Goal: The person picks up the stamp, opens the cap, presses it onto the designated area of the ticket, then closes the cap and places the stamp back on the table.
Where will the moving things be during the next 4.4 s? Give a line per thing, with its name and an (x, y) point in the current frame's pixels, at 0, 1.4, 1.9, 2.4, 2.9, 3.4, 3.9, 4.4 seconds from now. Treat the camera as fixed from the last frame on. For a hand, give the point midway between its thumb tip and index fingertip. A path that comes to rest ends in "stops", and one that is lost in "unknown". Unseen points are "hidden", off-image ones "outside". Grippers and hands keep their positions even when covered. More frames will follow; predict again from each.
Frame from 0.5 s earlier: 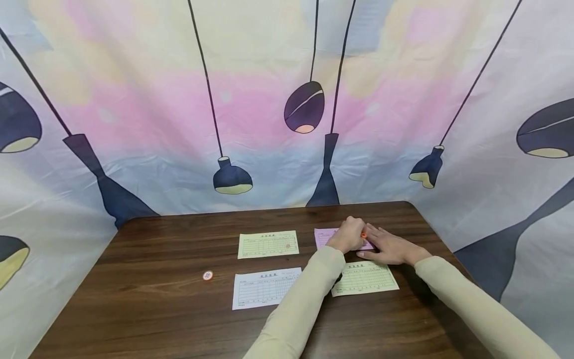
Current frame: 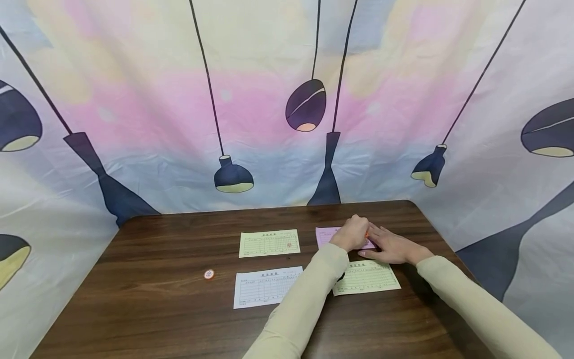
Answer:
small orange stamp: (367, 235) hidden (355, 224) (332, 228) (307, 240) (287, 248) (282, 262) (279, 270)
left hand: (359, 240) (358, 243) (354, 227) (330, 230) (306, 243) (285, 250) (279, 266) (277, 274)

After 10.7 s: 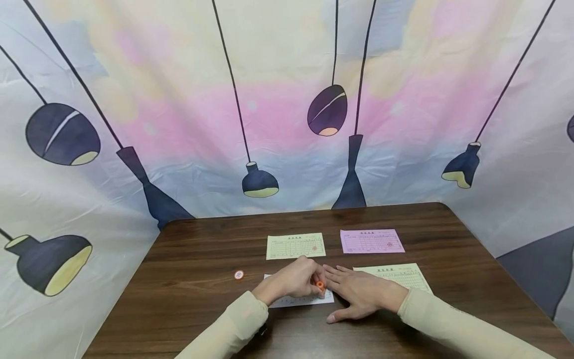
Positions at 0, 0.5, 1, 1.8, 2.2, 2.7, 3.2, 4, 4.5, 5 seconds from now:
small orange stamp: (320, 286) (321, 286) (321, 286) (322, 286) (316, 281) (306, 280) (300, 279) (307, 276) (328, 272) (345, 271)
left hand: (317, 294) (316, 295) (318, 296) (318, 296) (317, 289) (305, 288) (298, 289) (306, 286) (328, 283) (344, 282)

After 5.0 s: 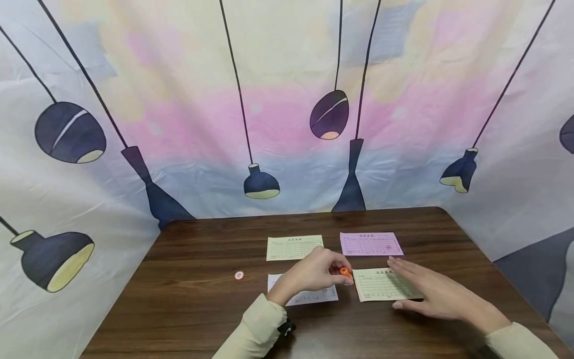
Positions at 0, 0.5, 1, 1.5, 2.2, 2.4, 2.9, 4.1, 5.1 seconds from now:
small orange stamp: (345, 271) (357, 271) (365, 275) (370, 275) (392, 270) (400, 274) (412, 275) (420, 281) (420, 281)
left hand: (344, 282) (355, 282) (364, 284) (371, 282) (394, 274) (402, 279) (413, 281) (416, 288) (417, 287)
right hand: (384, 283) (403, 285) (407, 285) (406, 285) (406, 284) (406, 284) (408, 286) stops

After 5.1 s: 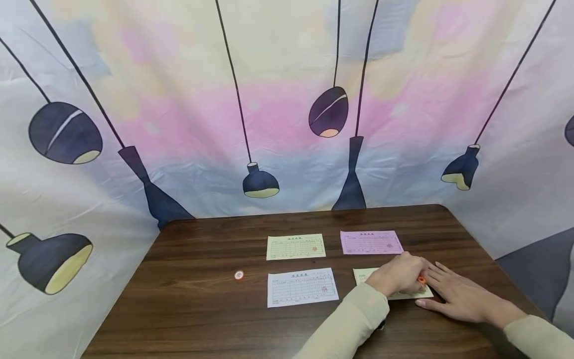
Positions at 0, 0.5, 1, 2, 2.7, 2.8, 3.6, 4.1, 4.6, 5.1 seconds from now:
small orange stamp: (422, 280) (421, 280) (423, 280) (423, 279) (423, 281) (423, 282) (421, 280) (418, 278) (413, 285) (391, 295)
left hand: (418, 287) (418, 288) (416, 288) (415, 288) (412, 286) (413, 288) (418, 290) (415, 288) (415, 295) (391, 305)

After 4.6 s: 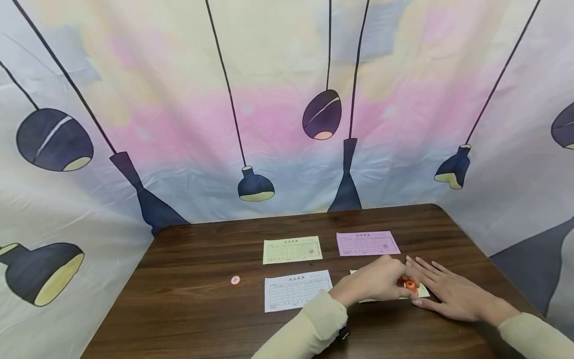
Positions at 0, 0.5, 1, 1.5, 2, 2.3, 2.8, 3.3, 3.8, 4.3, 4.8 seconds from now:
small orange stamp: (410, 285) (388, 296) (357, 291) (327, 287) (293, 279) (268, 267) (238, 261) (225, 256) (220, 254) stops
left hand: (413, 295) (389, 306) (359, 300) (327, 294) (293, 283) (266, 270) (234, 262) (219, 257) (214, 254) (211, 253) (209, 252)
right hand: (404, 283) (404, 282) (400, 275) (380, 270) (352, 271) (333, 274) (306, 277) (284, 274) (256, 273) (233, 279) (224, 279)

